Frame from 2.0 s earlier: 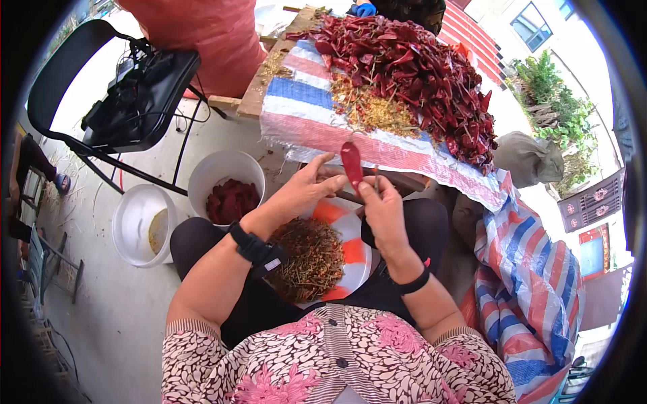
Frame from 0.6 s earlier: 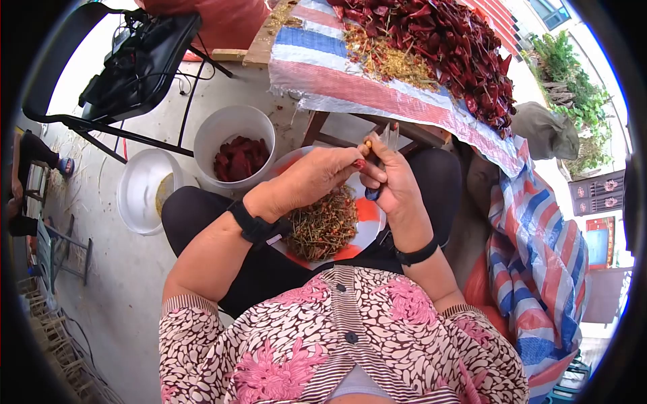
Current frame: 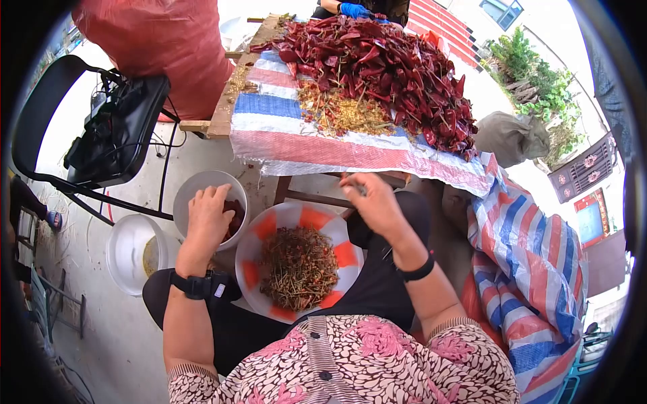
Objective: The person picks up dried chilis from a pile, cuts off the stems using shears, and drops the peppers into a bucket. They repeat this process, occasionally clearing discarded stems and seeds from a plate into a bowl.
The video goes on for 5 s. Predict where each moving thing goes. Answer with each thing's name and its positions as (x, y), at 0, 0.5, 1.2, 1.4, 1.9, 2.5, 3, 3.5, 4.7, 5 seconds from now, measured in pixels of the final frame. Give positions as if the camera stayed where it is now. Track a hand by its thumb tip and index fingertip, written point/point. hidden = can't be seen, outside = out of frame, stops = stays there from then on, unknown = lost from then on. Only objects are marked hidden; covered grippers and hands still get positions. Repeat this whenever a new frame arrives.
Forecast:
small blue-handled shears: (357, 187) (406, 100) (415, 101) (383, 131) (318, 166) (312, 187) (309, 175) (313, 171) (311, 197) (327, 209)
dried red chili: hidden hidden hidden (335, 116) (281, 167) (282, 196) (288, 180) (282, 175) (297, 230) (277, 230)
left hand: (228, 209)/(229, 189) (256, 216)/(258, 203) (276, 205)/(279, 191) (296, 188)/(300, 151) (281, 174)/(294, 164) (281, 176)/(293, 189) (280, 175)/(289, 180) (285, 184)/(280, 165) (300, 236)/(306, 232) (276, 232)/(279, 227)
right hand: (347, 191)/(347, 185) (395, 99)/(395, 98) (402, 100)/(406, 95) (367, 134)/(366, 128) (299, 166)/(295, 163) (291, 180)/(295, 174) (301, 158)/(296, 168) (294, 161)/(295, 171) (295, 187)/(303, 207) (307, 211)/(311, 218)

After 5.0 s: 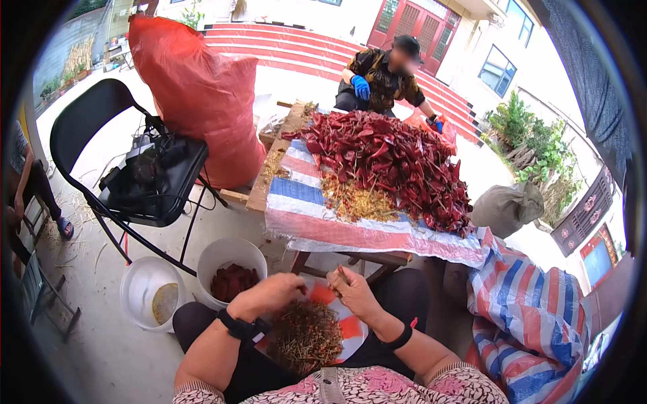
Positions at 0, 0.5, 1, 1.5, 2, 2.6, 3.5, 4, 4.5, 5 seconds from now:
small blue-handled shears: (344, 277) (350, 243) (356, 213) (361, 186) (341, 249) (339, 252) (350, 267) (340, 293) (415, 199) hidden
dried red chili: hidden hidden hidden (332, 184) (307, 250) (314, 259) (329, 272) (265, 274) hidden hidden
left hand: (300, 293)/(302, 290) (268, 295)/(270, 282) (284, 281)/(287, 279) (303, 268)/(307, 251) (312, 255)/(312, 240) (315, 254)/(324, 245) (327, 273)/(332, 277) (262, 268)/(260, 258) (274, 293)/(271, 281) (283, 290)/(277, 284)
right hand: (329, 277)/(330, 284) (365, 241)/(364, 243) (336, 185)/(337, 182) (347, 191)/(345, 189) (323, 249)/(323, 243) (322, 249)/(323, 247) (352, 253)/(345, 258) (334, 296)/(336, 287) (414, 203)/(416, 197) (400, 165)/(403, 164)

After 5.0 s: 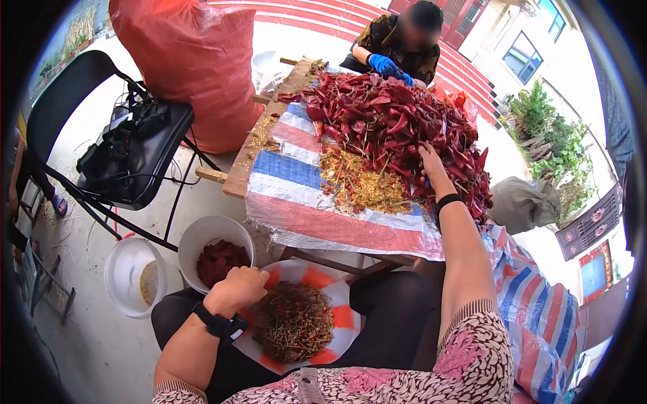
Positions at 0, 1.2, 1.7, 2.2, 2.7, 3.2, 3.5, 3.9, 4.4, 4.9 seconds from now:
small blue-handled shears: hidden hidden (373, 162) (388, 169) (352, 248) (339, 269) (334, 280) (343, 266) (337, 275) (345, 287)
dried red chili: hidden hidden hidden (362, 164) (317, 216) (311, 271) (304, 286) (322, 277) (318, 279) hidden
left hand: (264, 291)/(258, 282) (271, 292)/(270, 282) (279, 294)/(277, 286) (267, 290)/(270, 285) (294, 240)/(308, 234) (312, 272)/(318, 278) (309, 273)/(318, 279) (318, 281)/(324, 291) (317, 290)/(318, 287) (254, 279)/(253, 269)
right hand: (420, 146)/(423, 143) (388, 108)/(390, 108) (369, 166)/(370, 155) (386, 173)/(386, 164) (333, 245)/(332, 239) (327, 264)/(318, 258) (318, 268)/(320, 269) (333, 255)/(326, 268) (327, 258)/(327, 270) (333, 285)/(335, 284)

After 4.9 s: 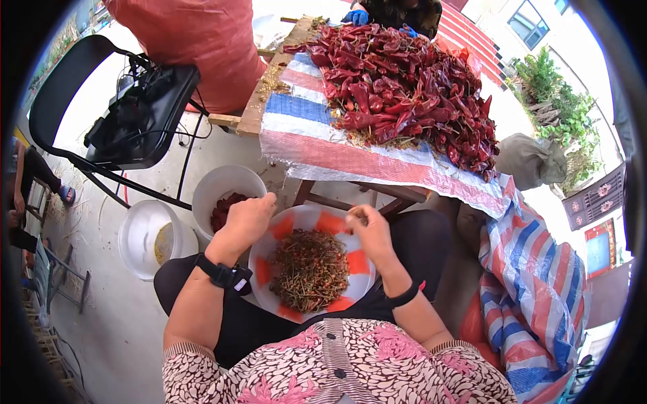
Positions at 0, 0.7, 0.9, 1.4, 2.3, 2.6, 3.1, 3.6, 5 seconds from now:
small blue-handled shears: (361, 218) (349, 205) (344, 200) (332, 186) (333, 210) (344, 199) (326, 216) (327, 238) hidden
dried red chili: hidden hidden (372, 75) (300, 179) (297, 189) (306, 196) (301, 209) (304, 211) hidden
left hand: (271, 214)/(270, 205) (274, 221)/(273, 216) (275, 221)/(271, 213) (299, 171)/(311, 175) (288, 175)/(301, 173) (297, 188)/(291, 165) (310, 214)/(306, 211) (301, 214)/(309, 220) (266, 233)/(263, 224)
right hand: (349, 216)/(351, 216) (349, 95)/(347, 95) (370, 76)/(369, 80) (310, 194)/(313, 189) (309, 207)/(314, 197) (321, 197)/(323, 192) (309, 206)/(312, 202) (321, 199)/(314, 202) (358, 94)/(362, 90)

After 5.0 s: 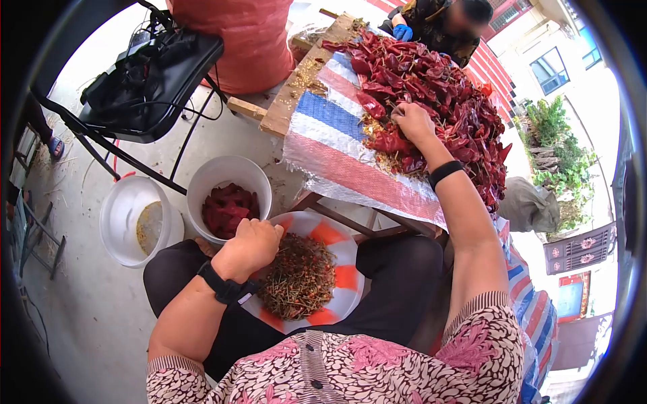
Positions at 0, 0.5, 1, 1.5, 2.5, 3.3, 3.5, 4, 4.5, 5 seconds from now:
small blue-handled shears: hidden hidden (404, 108) (354, 192) (371, 238) (362, 247) (366, 244) (399, 217) (402, 143) (389, 207)
blackish dried chili: hidden (382, 102) (382, 115) (322, 189) (331, 242) (316, 256) (316, 258) (260, 203) (243, 219) (227, 233)
dried red chili: hidden hidden hidden (386, 143) (386, 143) (386, 143) (386, 143) (386, 143) (385, 141) (363, 160)
left hand: (271, 246)/(270, 236) (273, 247)/(271, 238) (302, 210)/(297, 198) (317, 172)/(321, 174) (338, 222)/(350, 219) (327, 236)/(343, 236) (326, 237)/(339, 241) (258, 209)/(257, 196) (303, 228)/(307, 219) (349, 193)/(352, 168)
right hand: (395, 115)/(399, 111) (384, 106)/(392, 105) (385, 112)/(392, 108) (338, 192)/(338, 190) (352, 232)/(353, 220) (343, 244)/(338, 238) (353, 239)/(340, 236) (385, 212)/(382, 208) (409, 152)/(405, 135) (379, 185)/(373, 179)

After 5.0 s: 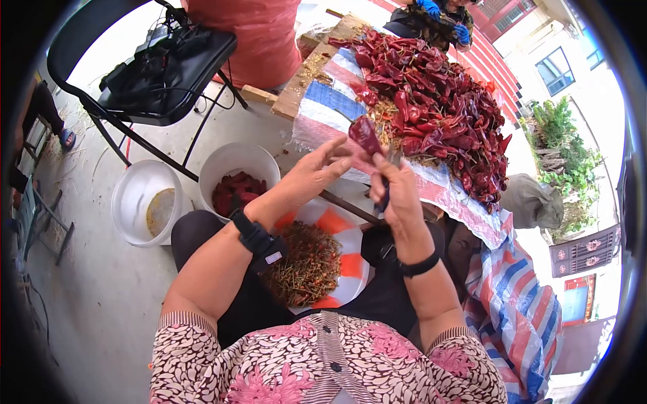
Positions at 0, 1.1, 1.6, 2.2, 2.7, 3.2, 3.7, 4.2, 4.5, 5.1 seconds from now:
small blue-handled shears: (389, 177) (387, 203) (386, 215) (398, 223) (424, 197) (448, 169) (469, 164) (387, 198) (381, 202) (382, 204)
dried red chili: (365, 135) (350, 192) (360, 201) (339, 207) hidden hidden hidden hidden hidden hidden
dried red chili: hidden hidden hidden hidden hidden (437, 149) (439, 153) (358, 195) (351, 192) (360, 202)
left hand: (351, 161)/(355, 142) (358, 197)/(359, 198) (358, 200)/(355, 209) (342, 210)/(350, 203) (264, 186)/(268, 172) (283, 213)/(285, 203) (342, 201)/(343, 184) (359, 206)/(362, 191) (346, 200)/(347, 189) (356, 212)/(345, 211)
right hand: (379, 156)/(374, 152) (368, 193)/(364, 192) (382, 197)/(375, 200) (389, 212)/(383, 215) (409, 191)/(412, 187) (449, 147)/(448, 154) (458, 146)/(456, 148) (373, 190)/(368, 187) (360, 196)/(362, 191) (375, 192)/(370, 198)

